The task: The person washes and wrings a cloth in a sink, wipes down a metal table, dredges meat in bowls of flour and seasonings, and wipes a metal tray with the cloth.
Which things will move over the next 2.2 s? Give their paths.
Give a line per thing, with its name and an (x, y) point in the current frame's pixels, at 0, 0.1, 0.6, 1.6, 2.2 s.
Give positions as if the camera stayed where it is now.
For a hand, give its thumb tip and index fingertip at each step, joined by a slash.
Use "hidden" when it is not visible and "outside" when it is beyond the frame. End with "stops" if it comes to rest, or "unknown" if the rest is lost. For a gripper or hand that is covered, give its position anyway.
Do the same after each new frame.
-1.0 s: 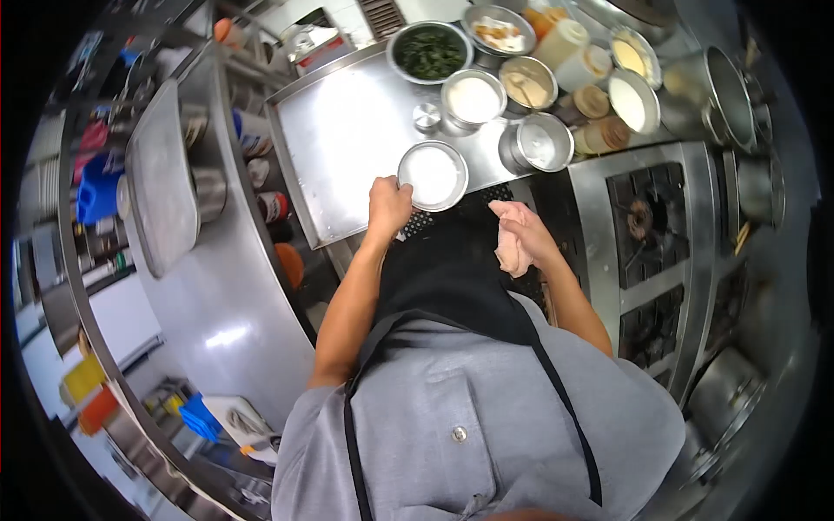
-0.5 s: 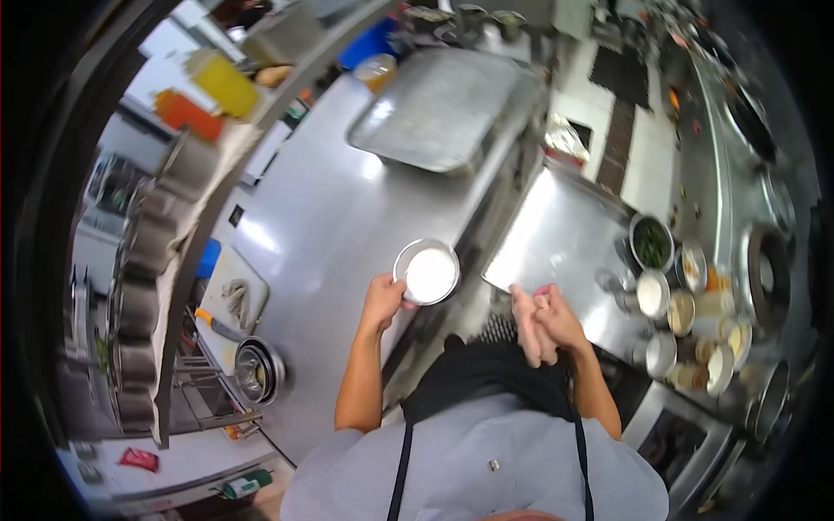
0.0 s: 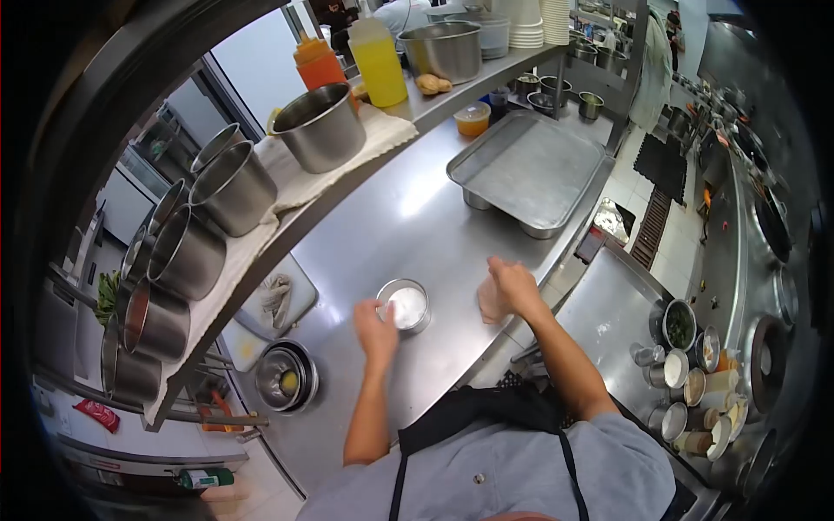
pink cloth: (491, 298) (492, 307) (486, 285) hidden (447, 304)
left hand: (400, 308)/(391, 306) (448, 302)/(437, 291) (478, 283)/(474, 271) (381, 290)/(381, 286) (387, 302)/(384, 298)
right hand: (495, 275)/(491, 265) (481, 270)/(479, 259) (497, 283)/(498, 272) (396, 287)/(391, 285) (409, 301)/(406, 294)

